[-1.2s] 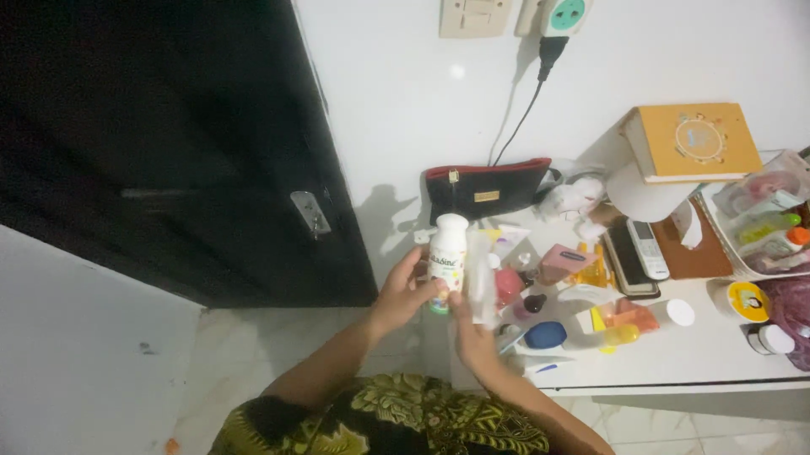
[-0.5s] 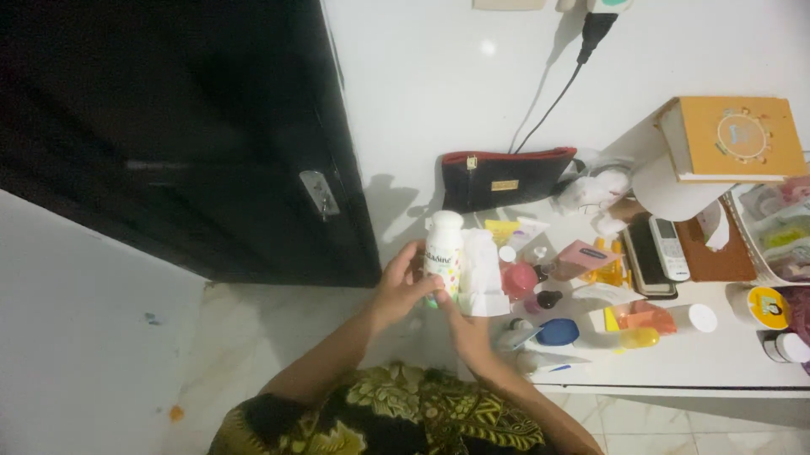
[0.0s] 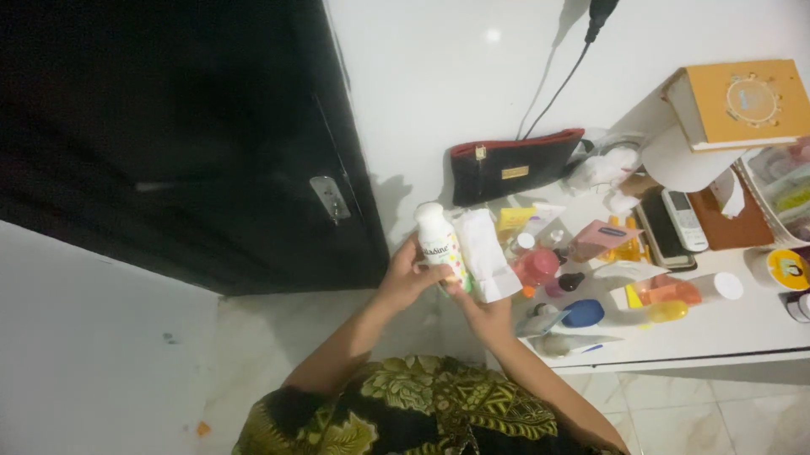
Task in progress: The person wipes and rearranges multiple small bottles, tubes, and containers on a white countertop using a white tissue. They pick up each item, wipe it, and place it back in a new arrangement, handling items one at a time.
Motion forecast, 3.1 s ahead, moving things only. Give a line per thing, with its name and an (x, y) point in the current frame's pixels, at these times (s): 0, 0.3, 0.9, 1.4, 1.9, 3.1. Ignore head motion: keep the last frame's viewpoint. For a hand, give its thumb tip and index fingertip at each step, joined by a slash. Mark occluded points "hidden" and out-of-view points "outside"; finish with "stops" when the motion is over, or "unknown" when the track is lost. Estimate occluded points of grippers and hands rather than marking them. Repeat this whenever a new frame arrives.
white bottle with colorful dots: (442, 248) (433, 254) (430, 255) (389, 254) (423, 276) (466, 295)
white tissue: (487, 255) (474, 259) (463, 250) (438, 274) (461, 266) (681, 259)
left hand: (454, 273)/(443, 237) (439, 272)/(432, 239) (443, 286)/(436, 249) (411, 274)/(393, 238) (434, 307)/(428, 267) (484, 316)/(459, 284)
right hand: (444, 288)/(472, 252) (441, 293)/(466, 259) (462, 282)/(458, 279) (439, 274)/(438, 276) (438, 304)/(449, 282) (694, 257)/(709, 247)

